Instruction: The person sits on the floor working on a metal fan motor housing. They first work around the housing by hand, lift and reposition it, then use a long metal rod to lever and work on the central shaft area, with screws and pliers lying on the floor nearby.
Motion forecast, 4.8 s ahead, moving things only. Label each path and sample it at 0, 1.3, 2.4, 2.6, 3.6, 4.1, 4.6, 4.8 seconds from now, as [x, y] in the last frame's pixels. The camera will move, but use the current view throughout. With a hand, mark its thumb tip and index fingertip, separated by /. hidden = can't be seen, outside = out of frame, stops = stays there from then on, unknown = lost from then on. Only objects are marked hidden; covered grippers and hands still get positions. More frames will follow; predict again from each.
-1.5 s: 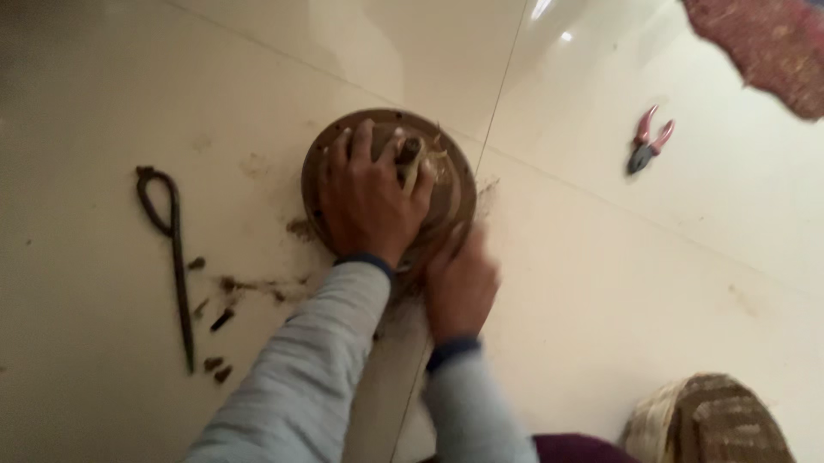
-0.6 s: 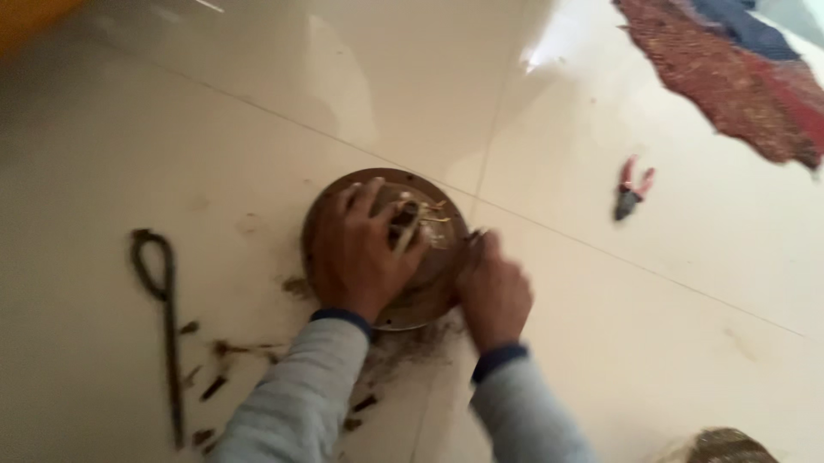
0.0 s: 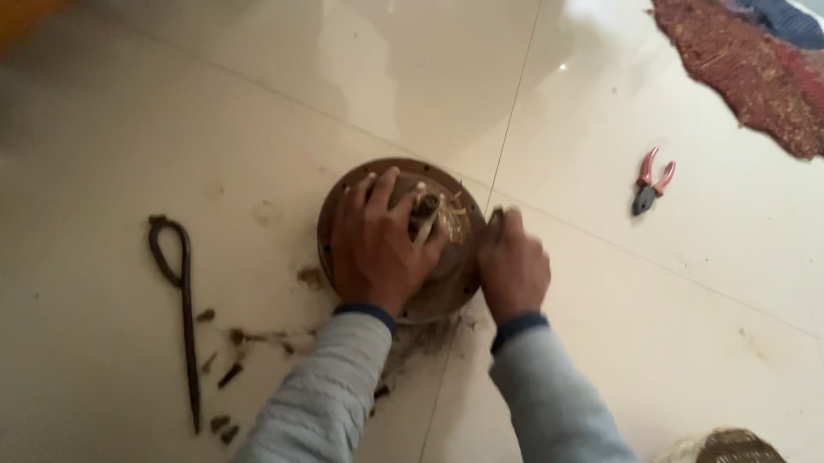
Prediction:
reddish-brown piece of sandpaper: [491, 231] [487, 273] [487, 255] [465, 294] [492, 250] [485, 273] [465, 298] [484, 267]
left hand: [438, 221]/[413, 190] [436, 216]/[417, 182] [436, 219]/[415, 189] [437, 214]/[417, 185] [445, 207]/[408, 182] [442, 216]/[418, 185] [440, 210]/[412, 177] [432, 224]/[390, 182]
right hand: [491, 222]/[497, 233] [490, 265]/[494, 263] [482, 255]/[493, 251] [465, 280]/[475, 283] [492, 230]/[496, 239] [496, 244]/[496, 249] [478, 281]/[468, 287] [498, 257]/[495, 261]

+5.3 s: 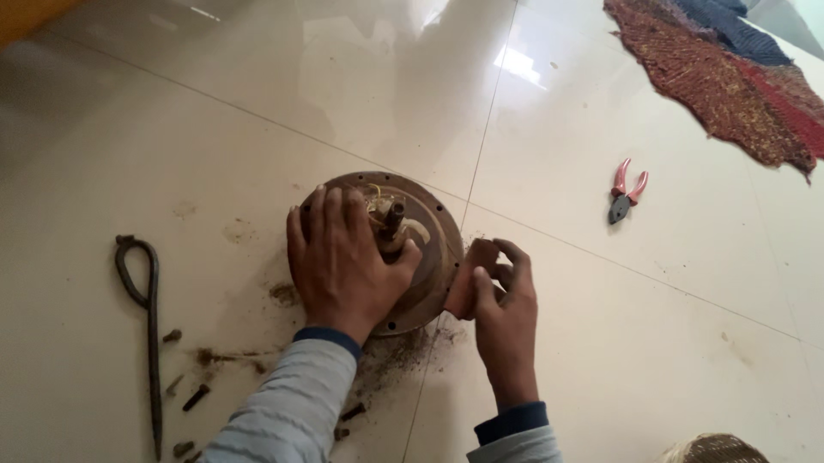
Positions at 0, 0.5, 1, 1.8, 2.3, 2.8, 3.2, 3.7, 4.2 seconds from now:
reddish-brown piece of sandpaper: [470, 277] [465, 268] [427, 304] [419, 315] [409, 323] [423, 312] [419, 314] [433, 300] [417, 318]
left hand: [405, 240]/[354, 191] [413, 228]/[352, 178] stops
right hand: [481, 267]/[501, 238] [442, 284]/[453, 246] [397, 321]/[448, 272] [383, 335]/[437, 289] [386, 342]/[435, 290] [395, 327]/[446, 277] [394, 341]/[438, 286] [405, 322]/[450, 277] [397, 329]/[442, 278]

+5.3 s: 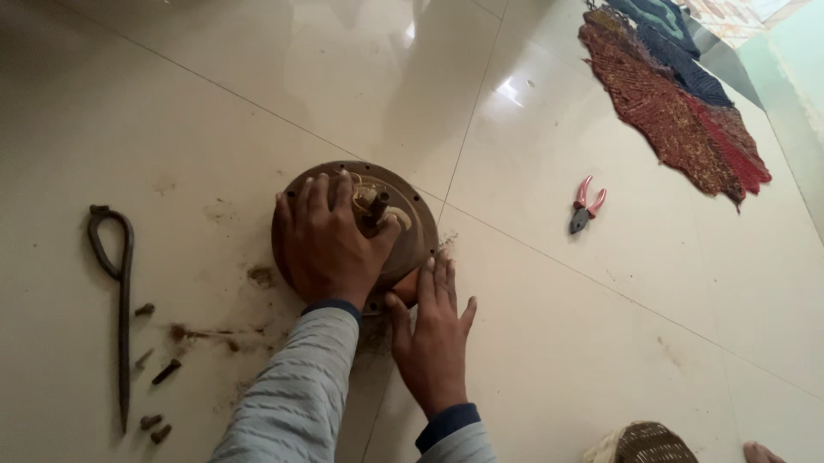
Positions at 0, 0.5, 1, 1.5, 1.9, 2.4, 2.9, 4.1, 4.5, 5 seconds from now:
reddish-brown piece of sandpaper: [409, 286] [395, 306] [449, 288] [429, 307] [425, 294] [411, 306] [415, 306] [428, 296] [420, 300] [404, 306]
right hand: [390, 304]/[429, 261] [370, 326]/[417, 273] [443, 307]/[438, 294] [438, 314]/[430, 319] [429, 303]/[440, 266] [401, 314]/[417, 283] [409, 310]/[416, 289] [409, 294]/[415, 295] [409, 298]/[415, 304] [398, 296]/[406, 302]

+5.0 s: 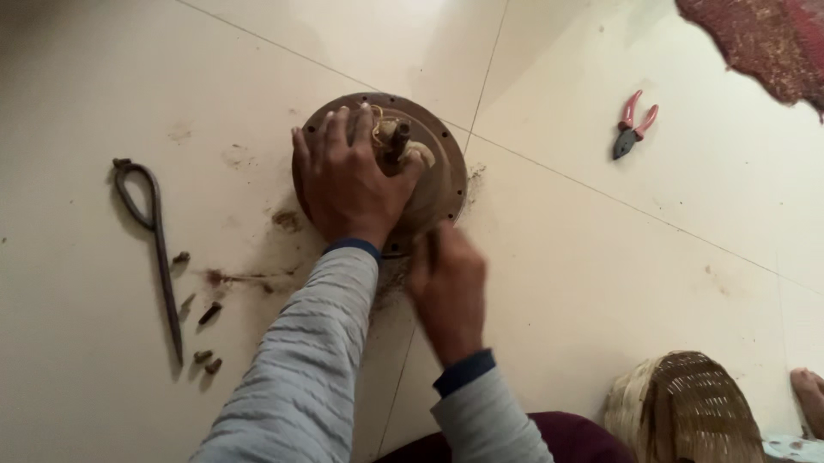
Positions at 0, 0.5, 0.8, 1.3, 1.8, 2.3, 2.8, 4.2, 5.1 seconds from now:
reddish-brown piece of sandpaper: [431, 244] [433, 238] [470, 229] [400, 262] [467, 231] [413, 248] [427, 232] [474, 280] [451, 223]
left hand: [426, 151]/[370, 103] [418, 143]/[355, 100] [418, 148]/[358, 105] [421, 151]/[364, 102] [424, 151]/[365, 103] [422, 150]/[365, 105] [414, 142]/[355, 101] [410, 145]/[356, 101] [403, 143]/[353, 102]
right hand: [425, 235]/[433, 240] [422, 245]/[428, 251] [445, 226]/[450, 233] [418, 243]/[421, 242] [434, 230]/[442, 238] [418, 240]/[430, 246] [411, 242]/[422, 248] [465, 276]/[461, 261] [458, 229]/[447, 222]

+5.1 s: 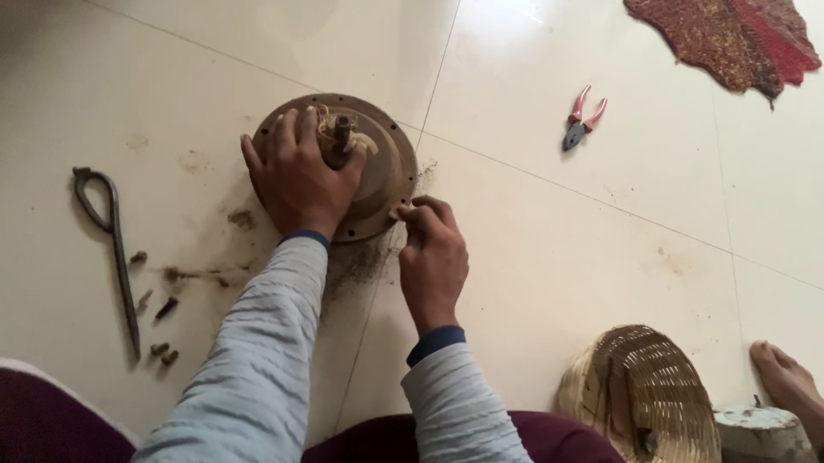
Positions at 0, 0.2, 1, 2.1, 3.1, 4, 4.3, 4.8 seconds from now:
round rusty metal fan motor housing: [335, 168] [337, 169] [348, 174] stops
reddish-brown piece of sandpaper: [404, 216] [395, 223] [357, 249] [389, 229] [373, 233] [352, 239] [349, 239] [366, 243]
left hand: [358, 144]/[308, 107] [365, 146]/[316, 108] [380, 158]/[337, 112] stops
right hand: [411, 221]/[400, 215] [406, 230]/[395, 221] [373, 294]/[356, 249] [395, 262]/[377, 233] [395, 255]/[387, 232] [371, 280]/[347, 241] [375, 278]/[352, 244] [385, 276]/[364, 243]

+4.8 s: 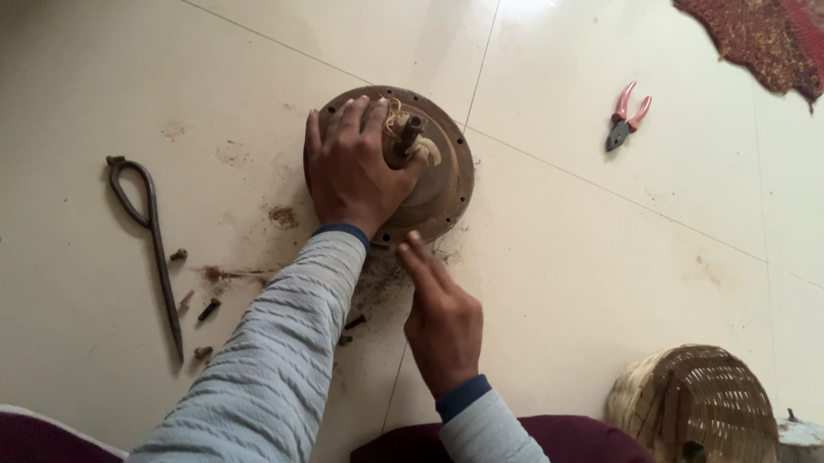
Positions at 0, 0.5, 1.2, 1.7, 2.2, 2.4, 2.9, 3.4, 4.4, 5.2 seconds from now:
round rusty metal fan motor housing: [389, 166] [390, 166] [391, 170] [391, 169] [390, 169] [391, 169] [390, 171] [390, 171] [396, 185] [392, 181]
reddish-brown piece of sandpaper: [407, 244] [419, 241] [457, 242] [447, 245] [418, 253] [456, 238] [445, 245] [464, 234] [522, 215] [461, 220]
left hand: [421, 149]/[378, 102] [423, 150]/[379, 101] [423, 155]/[382, 106] [424, 150]/[380, 102] [424, 151]/[380, 103] [424, 152]/[381, 103] [423, 153]/[381, 103] [424, 152]/[380, 104] [421, 181]/[405, 103] [429, 165]/[356, 111]
right hand: [425, 279]/[406, 245] [436, 271]/[417, 239] [467, 257]/[459, 239] [443, 254]/[452, 243] [429, 252]/[433, 248] [444, 248]/[450, 248] [429, 248]/[433, 241] [467, 235]/[472, 225] [513, 209]/[516, 212] [455, 219]/[466, 225]

